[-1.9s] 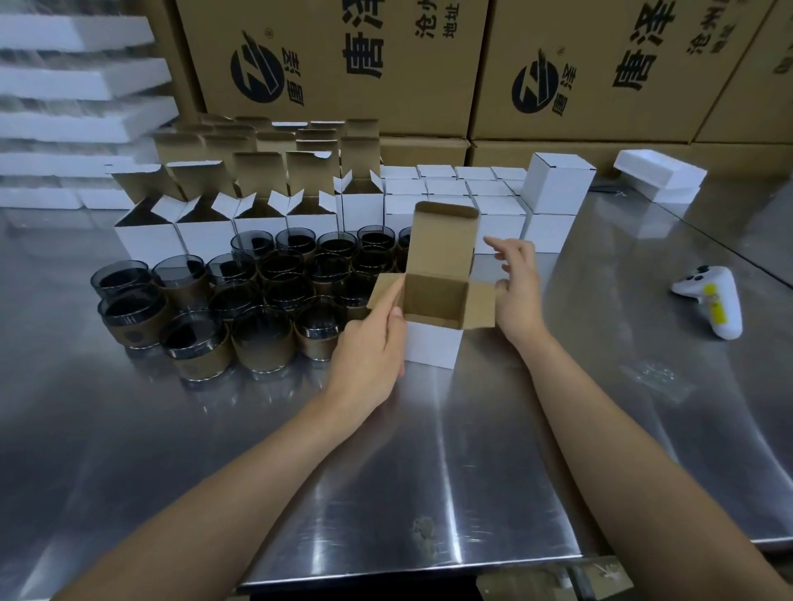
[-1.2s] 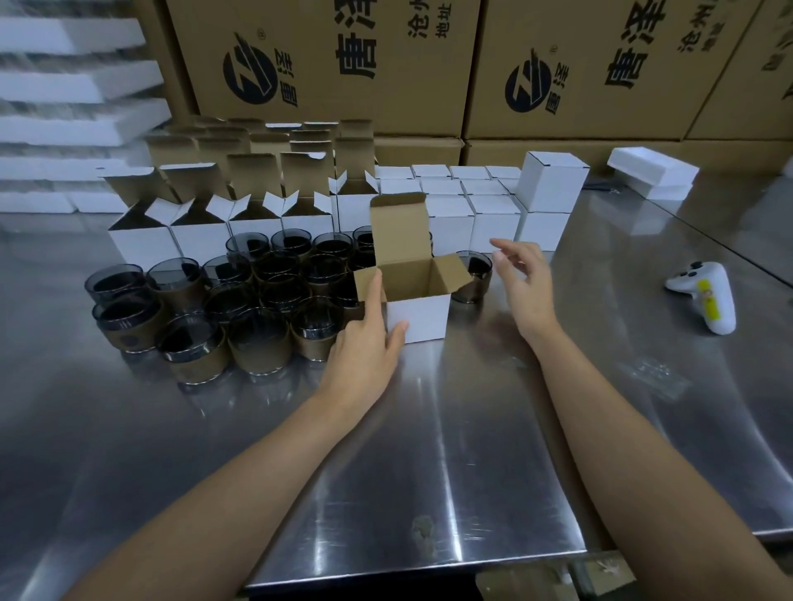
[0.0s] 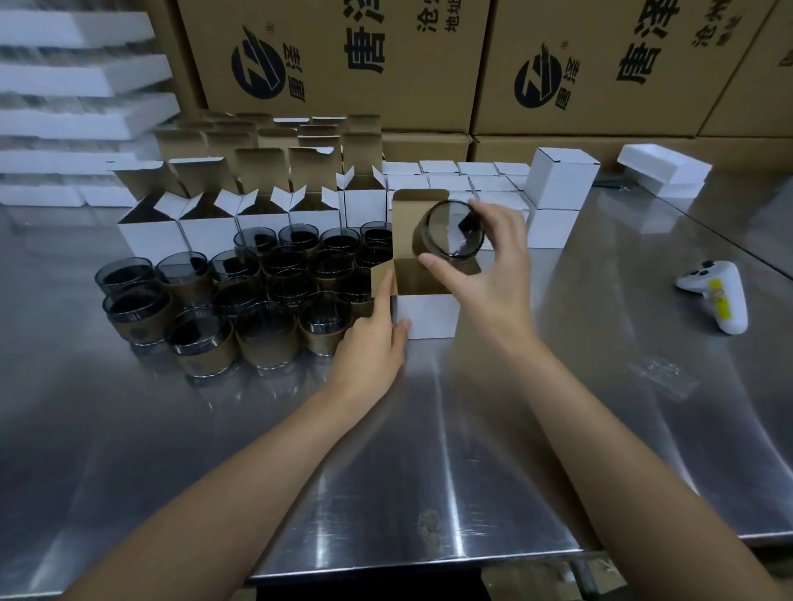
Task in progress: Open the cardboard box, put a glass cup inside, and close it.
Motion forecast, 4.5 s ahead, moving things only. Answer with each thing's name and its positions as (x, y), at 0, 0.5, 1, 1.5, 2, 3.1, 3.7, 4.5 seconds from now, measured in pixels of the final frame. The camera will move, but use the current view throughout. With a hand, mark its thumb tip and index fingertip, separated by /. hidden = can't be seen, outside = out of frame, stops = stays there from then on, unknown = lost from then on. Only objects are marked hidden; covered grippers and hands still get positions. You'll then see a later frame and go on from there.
smoky glass cup with brown sleeve: (449, 234) (430, 271) (426, 277) (424, 281) (424, 281) hidden hidden hidden
left hand: (403, 318)/(383, 261) (404, 320)/(385, 260) (404, 320)/(385, 262) (402, 327)/(372, 262) (401, 327)/(360, 272) (417, 321)/(407, 276) (406, 329)/(395, 275) (408, 331)/(379, 255)
right hand: (425, 253)/(467, 205) (411, 279)/(440, 234) (410, 282)/(409, 268) (468, 241)/(465, 223) (453, 264)/(436, 262) (442, 278)/(437, 246) (460, 261)/(439, 269) (428, 286)/(437, 274)

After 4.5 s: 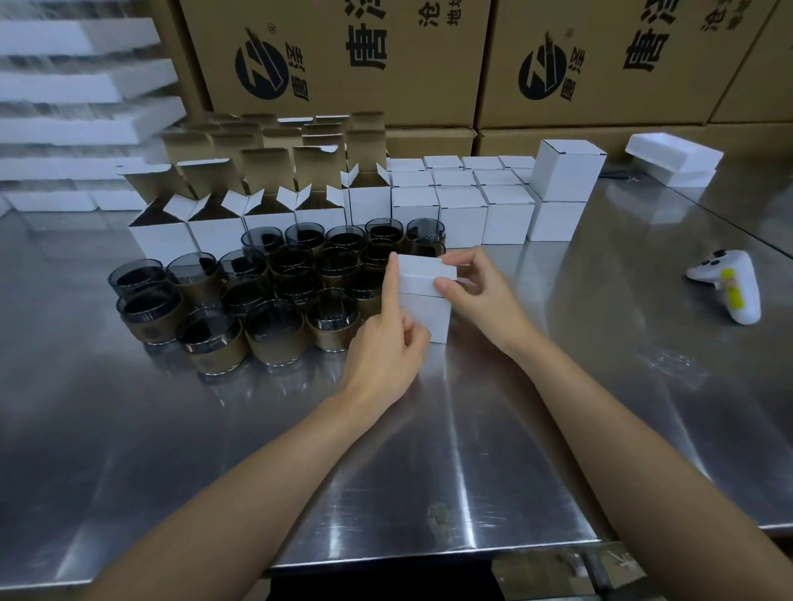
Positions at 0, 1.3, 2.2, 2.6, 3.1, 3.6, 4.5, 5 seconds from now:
small white cardboard box: (424, 301) (419, 300) (417, 299) (419, 298) (441, 296) (455, 232) (509, 178) (509, 170)
left hand: (414, 326)/(384, 251) (405, 313)/(409, 289) (403, 308)/(400, 287) (409, 319)/(403, 281) (440, 303)/(397, 255) (454, 289)/(382, 233) (448, 315)/(466, 292) (446, 314)/(462, 304)
right hand: (433, 281)/(442, 269) (429, 278)/(430, 270) (430, 297)/(430, 286) (426, 312)/(425, 278) (467, 272)/(445, 257) (467, 269)/(488, 204) (519, 216)/(519, 160) (500, 225)/(493, 189)

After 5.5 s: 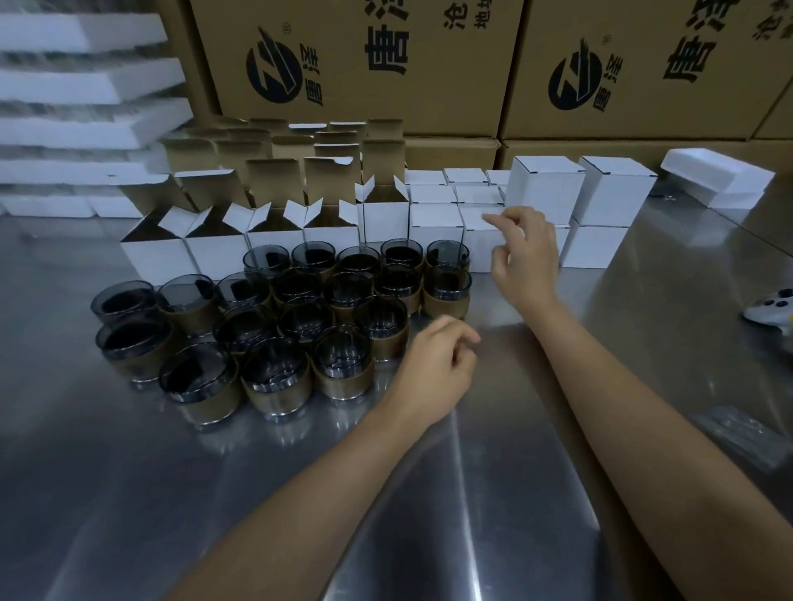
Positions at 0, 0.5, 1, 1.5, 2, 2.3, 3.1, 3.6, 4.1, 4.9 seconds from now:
small white cardboard box: (385, 214) (381, 214) (383, 189) (441, 248) (454, 341) (461, 337) (454, 333) (451, 332) (455, 335) (447, 333)
smoky glass cup with brown sleeve: (447, 257) hidden hidden hidden hidden hidden hidden hidden hidden (520, 300)
left hand: (457, 344)/(475, 339) (444, 338)/(461, 330) (445, 339)/(461, 333) (432, 338)/(446, 348) (444, 319)/(422, 320) (445, 326)/(426, 288) (427, 319)/(407, 268) (443, 313)/(410, 328) (443, 323)/(406, 302) (436, 336)/(394, 287)
right hand: (511, 248)/(492, 218) (388, 203)/(386, 211) (395, 195)/(387, 197) (460, 274)/(446, 251) (486, 315)/(484, 288) (493, 291)/(505, 275) (483, 305)/(481, 312) (488, 302)/(479, 321) (460, 285)/(458, 252) (544, 290)/(531, 284)

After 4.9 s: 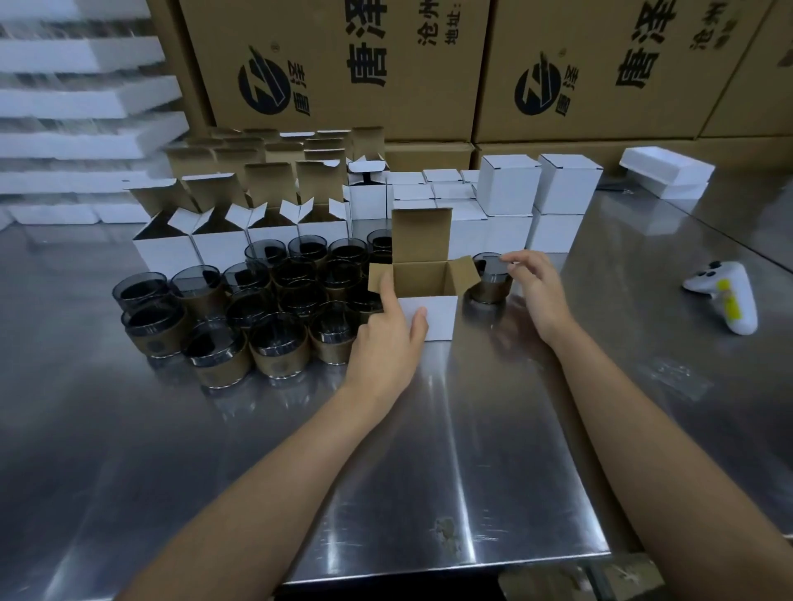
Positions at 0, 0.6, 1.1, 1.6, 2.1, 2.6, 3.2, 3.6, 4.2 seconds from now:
smoky glass cup with brown sleeve: (489, 278) (495, 260) (444, 249) (427, 275) (424, 282) (424, 282) hidden hidden hidden
left hand: (416, 305)/(379, 267) (410, 316)/(371, 265) (419, 322)/(385, 267) (418, 323)/(390, 268) (415, 324)/(357, 267) (414, 326)/(372, 268) (415, 324)/(411, 269) (416, 322)/(416, 275) (415, 327)/(385, 269)
right hand: (509, 268)/(498, 263) (503, 254)/(506, 260) (452, 254)/(454, 253) (437, 280)/(437, 287) (481, 257)/(467, 239) (452, 281)/(446, 254) (455, 289)/(438, 259) (458, 287)/(452, 247) (458, 275)/(446, 276)

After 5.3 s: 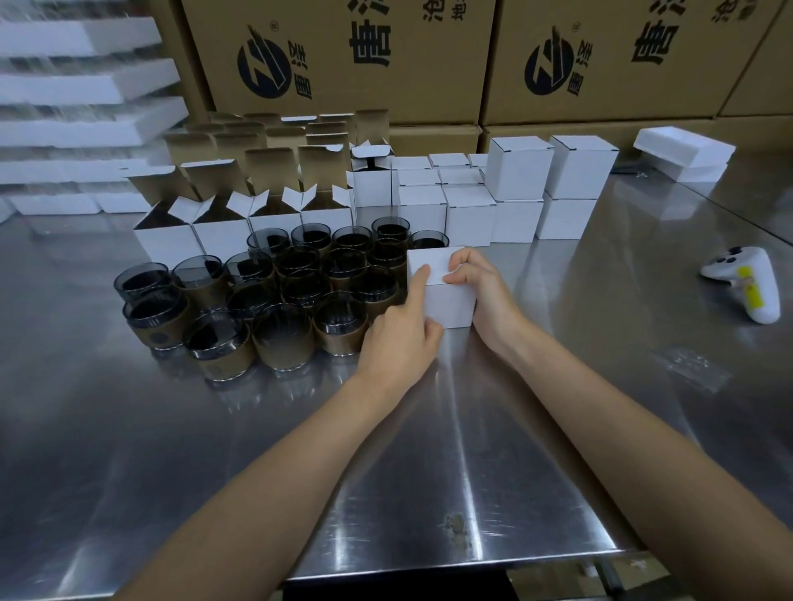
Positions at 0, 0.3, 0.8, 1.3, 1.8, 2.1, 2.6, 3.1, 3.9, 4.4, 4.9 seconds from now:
small white cardboard box: (441, 290) (445, 285) (445, 278) (439, 272) (469, 216) (461, 192) (462, 178) (468, 167) stops
left hand: (426, 317)/(418, 259) (429, 308)/(399, 254) (412, 253)/(412, 265) (412, 256)/(408, 262) (420, 283)/(407, 267) (428, 285)/(420, 271) (428, 285)/(420, 263) (431, 288)/(427, 269) (430, 289)/(433, 275) (415, 298)/(428, 286) (441, 297)/(434, 298)
right hand: (443, 282)/(449, 275) (449, 288)/(452, 258) (456, 271)/(448, 243) (436, 313)/(442, 236) (450, 248)/(492, 196) (447, 221)/(472, 175) (455, 201)/(465, 165) (488, 205)/(468, 204) (470, 226)/(446, 204) (447, 272)/(423, 244) (439, 220)/(416, 218)

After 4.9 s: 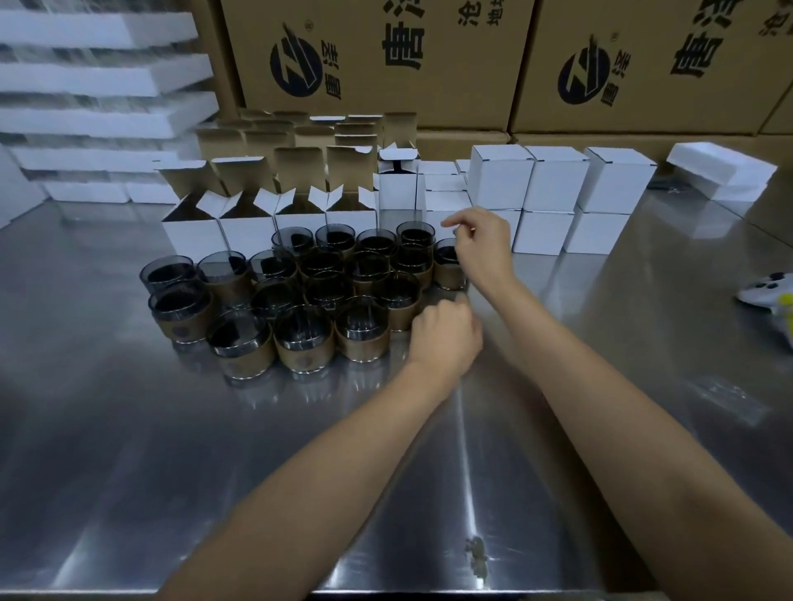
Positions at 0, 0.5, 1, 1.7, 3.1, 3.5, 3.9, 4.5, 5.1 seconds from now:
small white cardboard box: (398, 185) (395, 182) (397, 168) (462, 237) (486, 305) (489, 315) (503, 324) (503, 318) (499, 319)
left hand: (465, 307)/(456, 308) (473, 310)/(468, 315) (474, 312)/(469, 320) (487, 318)/(473, 334) (466, 289)/(456, 294) (488, 292)/(452, 319) (510, 306)/(469, 330) (450, 291)/(452, 275) (469, 293)/(475, 296)
right hand: (466, 228)/(443, 225) (403, 181)/(400, 179) (416, 170)/(406, 162) (483, 243)/(488, 249) (528, 286)/(526, 311) (515, 274)/(522, 306) (524, 252)/(564, 302) (534, 252)/(551, 303) (524, 254)/(535, 279)

